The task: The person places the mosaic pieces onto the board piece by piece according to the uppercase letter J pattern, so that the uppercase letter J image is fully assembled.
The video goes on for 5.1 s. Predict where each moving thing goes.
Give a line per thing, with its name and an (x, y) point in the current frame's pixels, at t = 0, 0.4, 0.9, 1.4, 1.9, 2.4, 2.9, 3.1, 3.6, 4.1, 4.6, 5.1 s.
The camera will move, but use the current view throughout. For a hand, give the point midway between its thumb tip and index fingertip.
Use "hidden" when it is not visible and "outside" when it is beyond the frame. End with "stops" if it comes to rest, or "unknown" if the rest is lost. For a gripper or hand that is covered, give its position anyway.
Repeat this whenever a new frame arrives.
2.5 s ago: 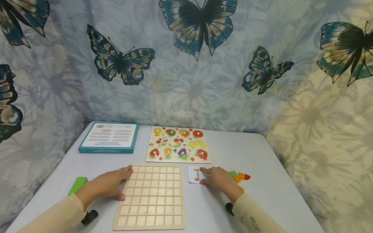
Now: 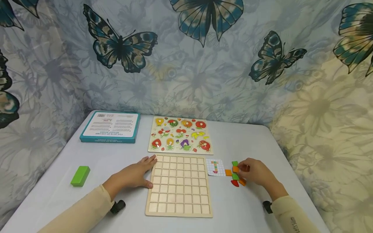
orange square tile: (236, 169) (194, 165) (174, 166) stops
green square tile: (235, 163) (235, 163) (235, 163) (235, 163) (236, 163) (236, 163) (214, 161) (196, 164) (182, 165) stops
right hand: (242, 172) (202, 167) (181, 167) (187, 164) (239, 168) (243, 166) (221, 164) (204, 166) (189, 167) (190, 166) (234, 172) (238, 174)

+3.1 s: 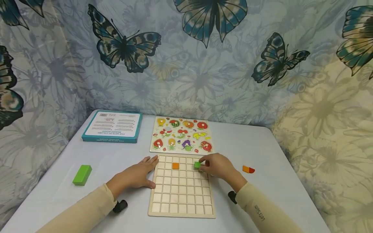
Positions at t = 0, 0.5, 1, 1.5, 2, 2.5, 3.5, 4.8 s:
green square tile: (198, 165) (184, 166) stops
orange square tile: (230, 173) (230, 173) (230, 173) (230, 173) (231, 172) (207, 167) (189, 166) (190, 166)
right hand: (205, 167) (190, 167) (191, 167) (236, 173) (240, 175) (214, 170) (195, 167) (253, 173)

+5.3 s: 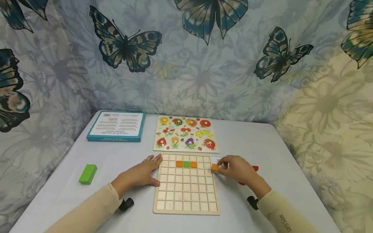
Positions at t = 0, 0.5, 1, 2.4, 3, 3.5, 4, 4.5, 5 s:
orange square tile: (215, 167) (187, 171) stops
green square tile: (242, 174) (242, 174) (242, 174) (241, 173) (243, 170) (241, 170) (228, 168) (188, 179) (186, 178)
right hand: (224, 170) (195, 173) (193, 173) (249, 177) (252, 174) (250, 174) (236, 172) (197, 181) (195, 180)

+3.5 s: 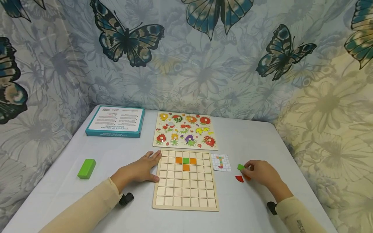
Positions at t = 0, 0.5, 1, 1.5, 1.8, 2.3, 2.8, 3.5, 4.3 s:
green square tile: (241, 168) (228, 166) (188, 176) (186, 175) stops
right hand: (250, 172) (236, 170) (197, 179) (195, 177) (192, 177) (189, 177) (190, 176) (256, 181) (255, 183)

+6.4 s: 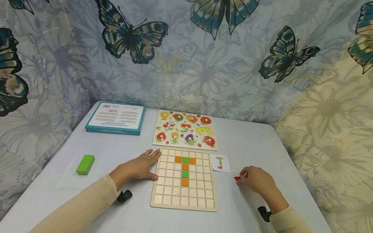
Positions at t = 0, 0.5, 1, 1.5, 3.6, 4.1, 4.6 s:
red quarter-circle tile: (238, 179) (237, 178) (237, 177) (236, 176) (184, 191) stops
red quarter-circle tile: (253, 168) (253, 168) (253, 168) (253, 168) hidden (248, 178) (247, 180)

